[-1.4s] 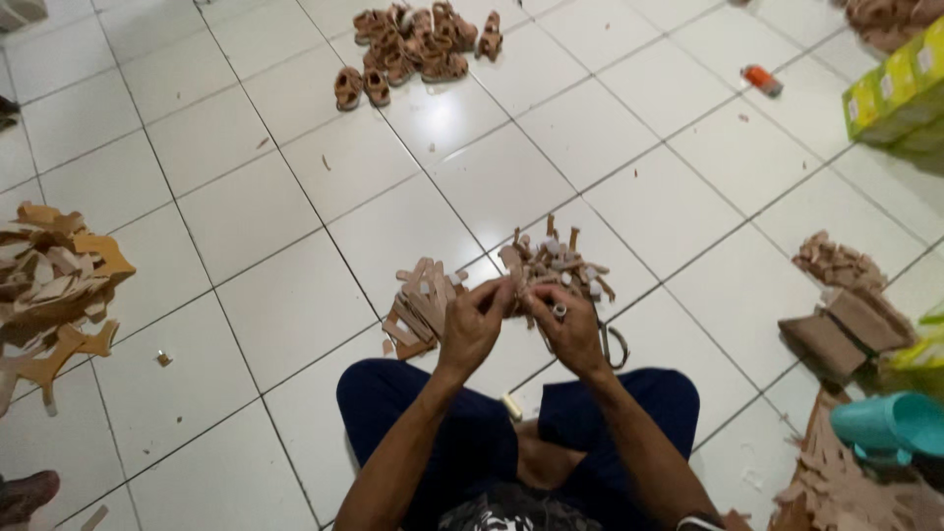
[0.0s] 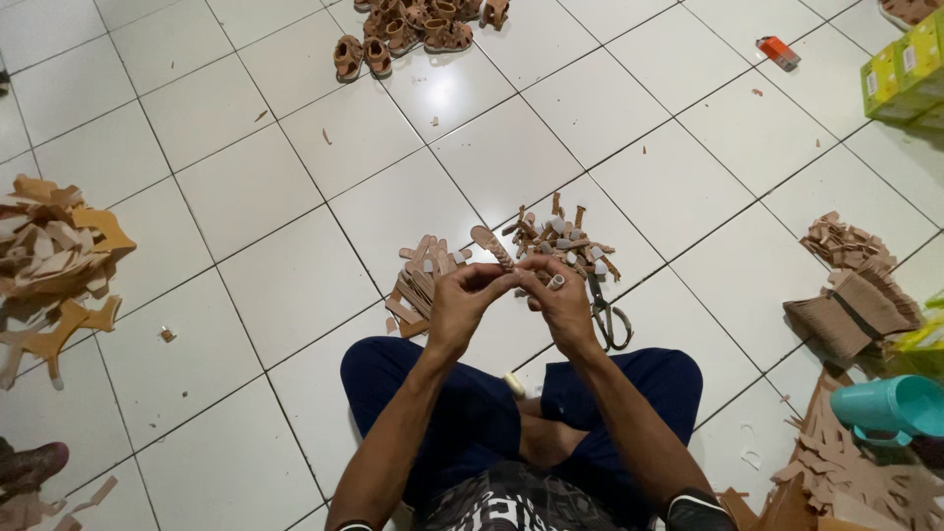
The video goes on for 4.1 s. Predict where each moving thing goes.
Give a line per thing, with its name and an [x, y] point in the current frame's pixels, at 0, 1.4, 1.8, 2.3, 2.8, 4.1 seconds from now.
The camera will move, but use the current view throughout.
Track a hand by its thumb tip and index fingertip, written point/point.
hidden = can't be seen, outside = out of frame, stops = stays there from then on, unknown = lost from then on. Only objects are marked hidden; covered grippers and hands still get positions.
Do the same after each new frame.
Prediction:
braided tan sandal strap: [497, 251] [510, 262] [503, 278] [510, 266] [512, 250] [498, 251]
small white tube tool: [555, 282] [547, 293] [534, 317] [552, 303] [564, 286] [555, 288]
left hand: [510, 282]/[510, 273] [508, 287]/[509, 283] [506, 298]/[506, 307] [512, 292]/[511, 286] [515, 285]/[515, 267] [513, 276]/[515, 279]
right hand: [522, 272]/[517, 268] [517, 287]/[512, 283] [508, 300]/[511, 292] [523, 288]/[515, 288] [529, 278]/[526, 274] [524, 271]/[514, 270]

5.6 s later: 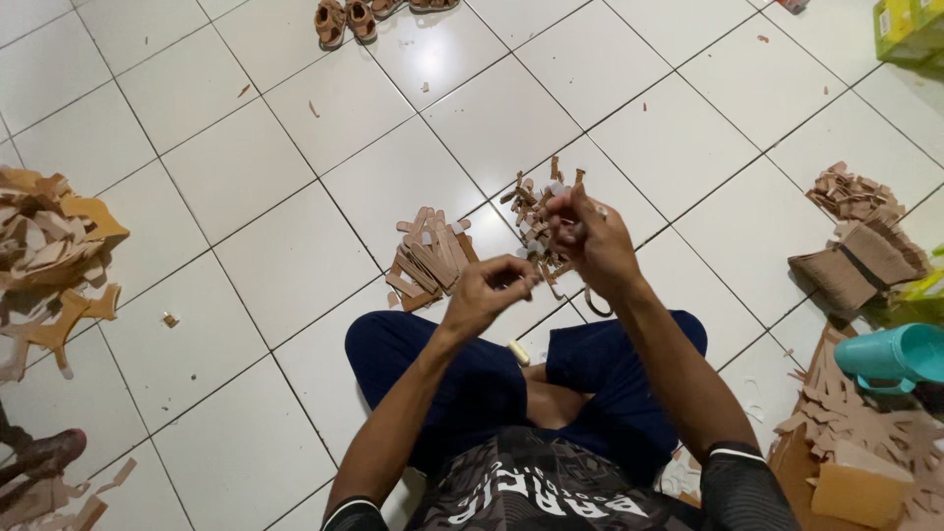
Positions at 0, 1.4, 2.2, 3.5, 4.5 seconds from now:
braided tan sandal strap: [528, 280] [474, 253] [508, 264] [510, 292] [512, 282]
small white tube tool: [599, 215] [550, 291] [549, 300] [550, 268] hidden
left hand: [532, 284]/[536, 282] [471, 241]/[476, 244] [515, 272]/[514, 267] [512, 304]/[493, 248] [518, 295]/[519, 246]
right hand: [579, 188]/[549, 215] [519, 281]/[519, 275] [525, 283]/[525, 277] [542, 257]/[524, 266] [536, 261]/[534, 272]

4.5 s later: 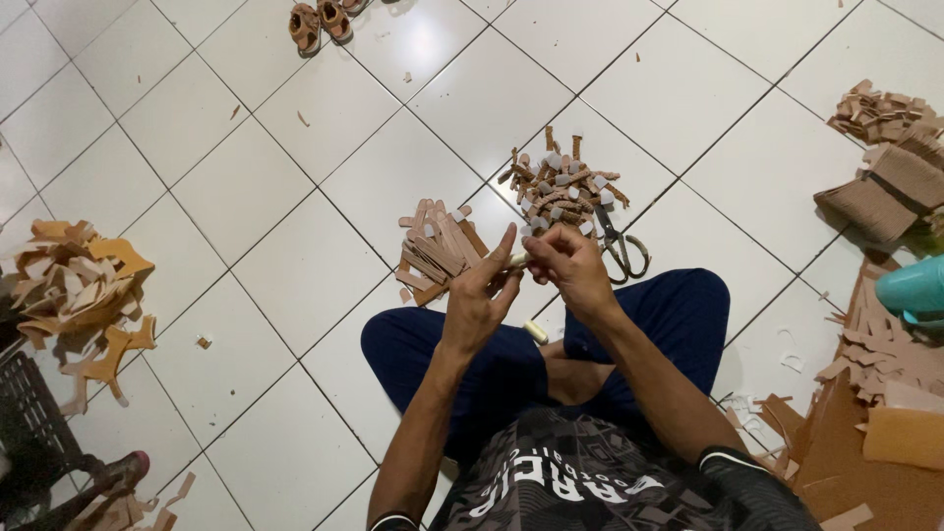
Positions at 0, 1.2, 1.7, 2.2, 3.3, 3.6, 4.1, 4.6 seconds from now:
braided tan sandal strap: [516, 263] [501, 249] [503, 253] [515, 272] [557, 252] [557, 252] hidden hidden
slit tan sandal strap: [472, 235] [472, 235] [472, 235] [472, 235] [472, 235] [467, 234] [508, 275] [531, 281]
small white tube tool: hidden [558, 242] hidden hidden [599, 301] [578, 300] [539, 258] [560, 259]
left hand: [521, 275]/[514, 226] [505, 254]/[500, 244] [500, 259]/[488, 249] [522, 281]/[511, 253] [464, 224]/[441, 197] [457, 216]/[448, 208] [503, 262]/[496, 244] [523, 269]/[518, 251]
right hand: [534, 239]/[535, 249] [550, 247]/[534, 243] [528, 266]/[514, 257] [528, 259]/[524, 249] [572, 293]/[576, 290] [551, 290]/[560, 308] [518, 260]/[519, 259] [537, 263]/[533, 265]

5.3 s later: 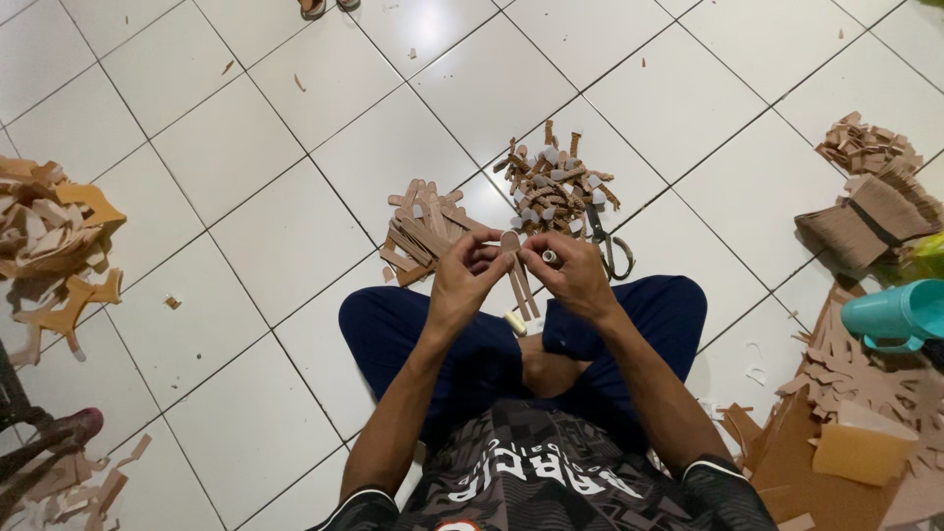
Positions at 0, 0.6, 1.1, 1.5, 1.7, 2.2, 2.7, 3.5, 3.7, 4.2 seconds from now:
slit tan sandal strap: [518, 271] [518, 268] [516, 267] [520, 263] [521, 261] [520, 256] [512, 262] [521, 246] stops
small white tube tool: [549, 257] [550, 251] [548, 254] [561, 252] [553, 246] [564, 244] [559, 259] stops
left hand: [513, 258]/[506, 238] [511, 258]/[503, 249] [511, 257]/[505, 252] [517, 252]/[513, 250] [520, 247]/[512, 245] [519, 248]/[518, 246] [514, 251]/[516, 251] stops

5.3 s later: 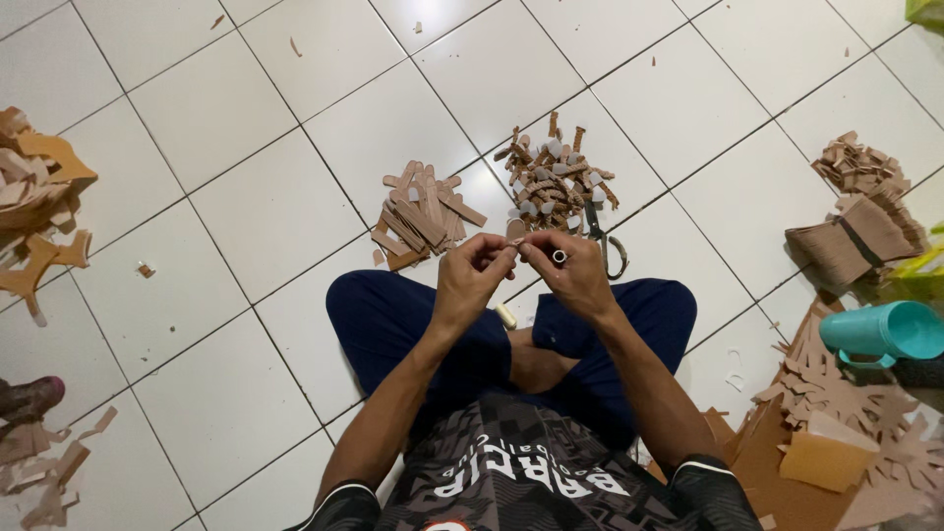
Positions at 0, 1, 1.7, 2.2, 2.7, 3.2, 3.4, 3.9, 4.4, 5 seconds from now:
small white tube tool: [559, 257] [564, 233] [540, 257] [550, 261] [550, 261] [550, 256] [552, 254] [546, 258] [546, 255] [548, 246]
left hand: [512, 253]/[513, 248] [509, 243]/[510, 235] [502, 243]/[502, 241] [505, 254]/[502, 257] [508, 256]/[505, 242] [508, 251]/[508, 239] [509, 255]/[508, 245] [499, 249]/[499, 245] [497, 252]/[494, 242] [504, 244]/[507, 238]
right hand: [523, 249]/[520, 242] [528, 231]/[526, 221] [516, 243]/[511, 236] [520, 259]/[522, 250] [520, 249]/[515, 242] [519, 248]/[516, 241] [520, 249]/[520, 239] [510, 256]/[509, 246] [511, 251]/[508, 244] [512, 238]/[509, 239]

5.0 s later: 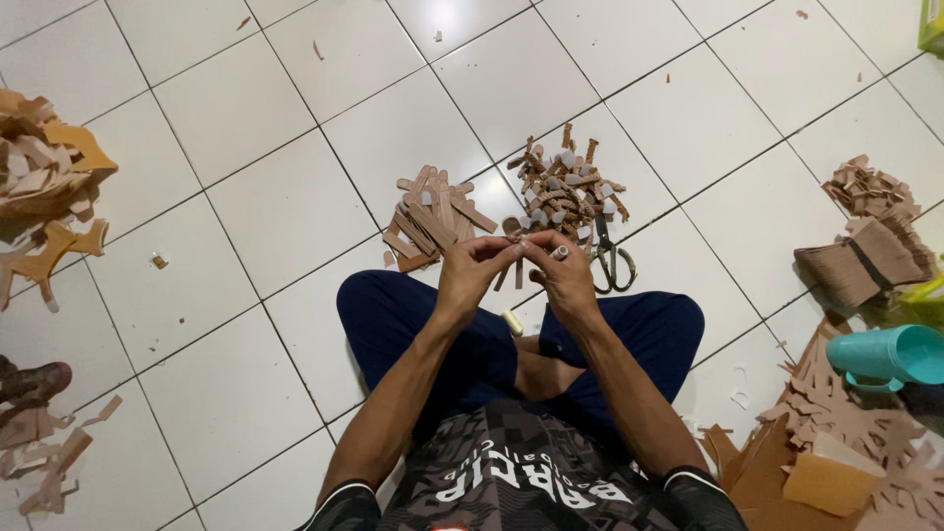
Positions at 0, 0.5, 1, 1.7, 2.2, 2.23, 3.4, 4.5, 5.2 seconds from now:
slit tan sandal strap: [513, 248] [514, 239] [510, 229] [515, 239] [520, 254] [520, 253] [507, 241] [499, 233] [509, 233]
left hand: [515, 250]/[518, 244] [511, 248]/[511, 244] [506, 238]/[508, 236] [514, 250]/[515, 249] [513, 258]/[513, 250] [513, 256]/[513, 248] [502, 253]/[500, 244] stops
right hand: [524, 245]/[521, 245] [522, 232]/[516, 225] [517, 243]/[517, 237] [524, 241]/[525, 239] [523, 243]/[521, 242] [522, 240]/[520, 239] [517, 249]/[517, 245] [512, 240]/[503, 234] [514, 249]/[513, 245]

